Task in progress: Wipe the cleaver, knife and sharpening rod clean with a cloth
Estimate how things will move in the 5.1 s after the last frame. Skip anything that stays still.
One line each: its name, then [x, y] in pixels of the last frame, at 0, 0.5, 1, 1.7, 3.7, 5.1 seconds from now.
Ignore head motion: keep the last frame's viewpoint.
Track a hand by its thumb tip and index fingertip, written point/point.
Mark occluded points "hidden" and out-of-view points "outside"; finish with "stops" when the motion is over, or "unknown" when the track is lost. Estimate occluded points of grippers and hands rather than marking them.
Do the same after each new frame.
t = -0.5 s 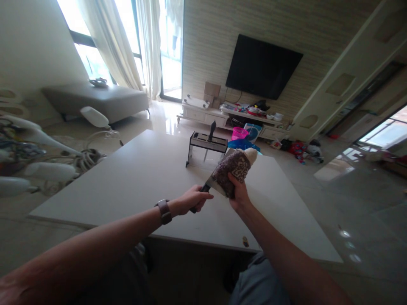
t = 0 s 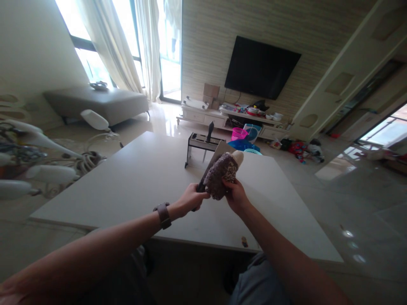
steel cleaver with black handle: [210, 166] [219, 168] [204, 184] [196, 196] [199, 182] [220, 161]
brown and beige patterned cloth: [223, 173] [228, 180] [243, 171] [232, 179] hidden [225, 180]
left hand: [211, 196]/[204, 195] [211, 202]/[205, 202] [192, 197]/[180, 196] [179, 201]/[169, 198] [184, 188]/[175, 189] [218, 195]/[207, 203]
right hand: [222, 180]/[223, 174] [221, 181]/[222, 174] [238, 173]/[240, 168] [227, 185]/[230, 174] unknown

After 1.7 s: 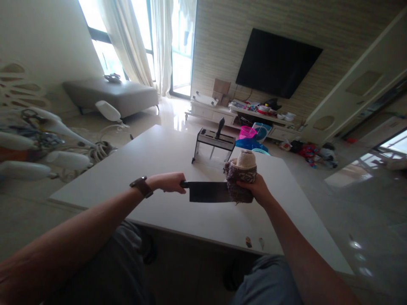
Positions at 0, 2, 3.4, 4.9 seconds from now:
steel cleaver with black handle: [203, 191] [207, 178] [230, 158] [229, 157]
left hand: [186, 195]/[177, 191] [192, 182]/[182, 183] [226, 193]/[214, 200] [225, 191]/[215, 195]

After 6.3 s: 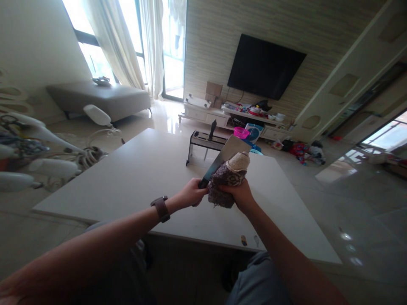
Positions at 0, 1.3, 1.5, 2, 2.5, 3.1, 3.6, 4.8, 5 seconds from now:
steel cleaver with black handle: [217, 164] [216, 160] [215, 160] [216, 162] [220, 164] [215, 181] [215, 190] [207, 198] [205, 199]
brown and beige patterned cloth: [227, 180] [224, 177] [224, 178] [226, 180] [228, 178] [236, 178] [245, 175] [235, 185] [233, 188]
left hand: [213, 189]/[205, 194] [214, 199]/[209, 195] [215, 202]/[211, 196] [213, 200]/[209, 195] [212, 203]/[208, 196] [211, 208]/[204, 199] [204, 212]/[198, 203] [193, 210]/[185, 203] [193, 210]/[184, 203]
right hand: [218, 187]/[224, 175] [216, 185]/[222, 173] [214, 184]/[221, 173] [217, 189]/[224, 175] [221, 183]/[224, 175] [229, 178]/[232, 173] [239, 175]/[242, 170] [233, 193]/[230, 180] [231, 197]/[227, 181]

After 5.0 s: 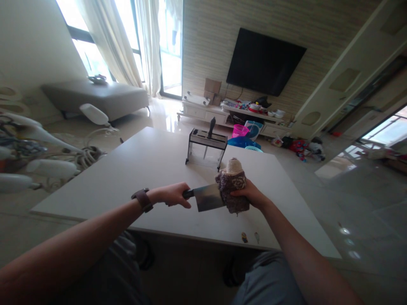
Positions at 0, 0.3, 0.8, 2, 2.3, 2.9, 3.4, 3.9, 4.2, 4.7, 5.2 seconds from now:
steel cleaver with black handle: [205, 197] [205, 195] [205, 192] [202, 222] [197, 199] [208, 185] [212, 184] [205, 172] [201, 157] [214, 157] [222, 157]
brown and beige patterned cloth: [233, 186] [232, 184] [238, 174] [210, 210] [225, 199] [206, 185] [210, 183] [232, 174] [249, 171] [233, 175] [225, 178]
left hand: [193, 208]/[184, 202] [191, 207]/[183, 200] [192, 206]/[181, 200] [195, 203]/[191, 198] [182, 200]/[176, 196] [195, 186]/[194, 189] [198, 183]/[199, 182] [186, 175]/[184, 175] [186, 174]/[177, 178] [206, 182]/[195, 184] [216, 193]/[208, 197]
right hand: [231, 195]/[227, 180] [229, 191]/[227, 179] [232, 179]/[234, 172] [210, 217]/[207, 213] [224, 204]/[220, 201] [216, 189]/[210, 182] [216, 188]/[210, 179] [238, 179]/[233, 171] [246, 171]/[249, 165] [238, 169]/[227, 168] [219, 179]/[222, 171]

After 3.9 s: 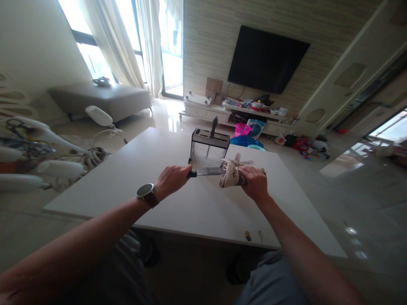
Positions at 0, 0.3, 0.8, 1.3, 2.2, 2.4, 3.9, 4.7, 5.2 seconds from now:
steel cleaver with black handle: [209, 171] [204, 156] [217, 155] [225, 155] [225, 152] [226, 153] [220, 164] [217, 187] [212, 203]
brown and beige patterned cloth: [235, 173] [252, 169] [236, 174] [229, 177] [229, 176] [228, 177] [233, 175] [256, 170] [238, 190]
left hand: [189, 174]/[188, 174] [190, 173]/[181, 177] [210, 180]/[199, 182] [220, 191]/[211, 195] [219, 195]/[213, 194] [221, 196]/[215, 195] [213, 197]/[205, 191] [203, 202]/[194, 198] [199, 207]/[187, 203]
right hand: [241, 177]/[236, 170] [249, 169]/[252, 164] [241, 168]/[230, 166] [223, 177]/[226, 170] [222, 178]/[226, 170] [219, 181]/[223, 172] [228, 178]/[229, 170] [250, 170]/[252, 164] [237, 196]/[230, 180]

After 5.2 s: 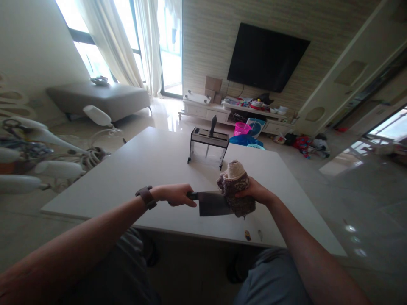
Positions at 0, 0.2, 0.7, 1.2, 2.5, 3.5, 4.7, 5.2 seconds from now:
steel cleaver with black handle: [211, 203] [208, 200] [206, 218] hidden [187, 172] [180, 169] [169, 162] [169, 170]
brown and beige patterned cloth: [237, 190] [240, 189] [222, 209] [223, 206] [237, 196] [242, 195] stops
left hand: [198, 208]/[186, 204] [195, 206]/[183, 202] [193, 219]/[187, 210] unknown
right hand: [236, 197]/[229, 180] [238, 196]/[232, 180] [225, 219]/[215, 206] [225, 211]/[220, 206] [248, 192]/[249, 185] [254, 191]/[250, 189] [254, 189]/[255, 188] unknown

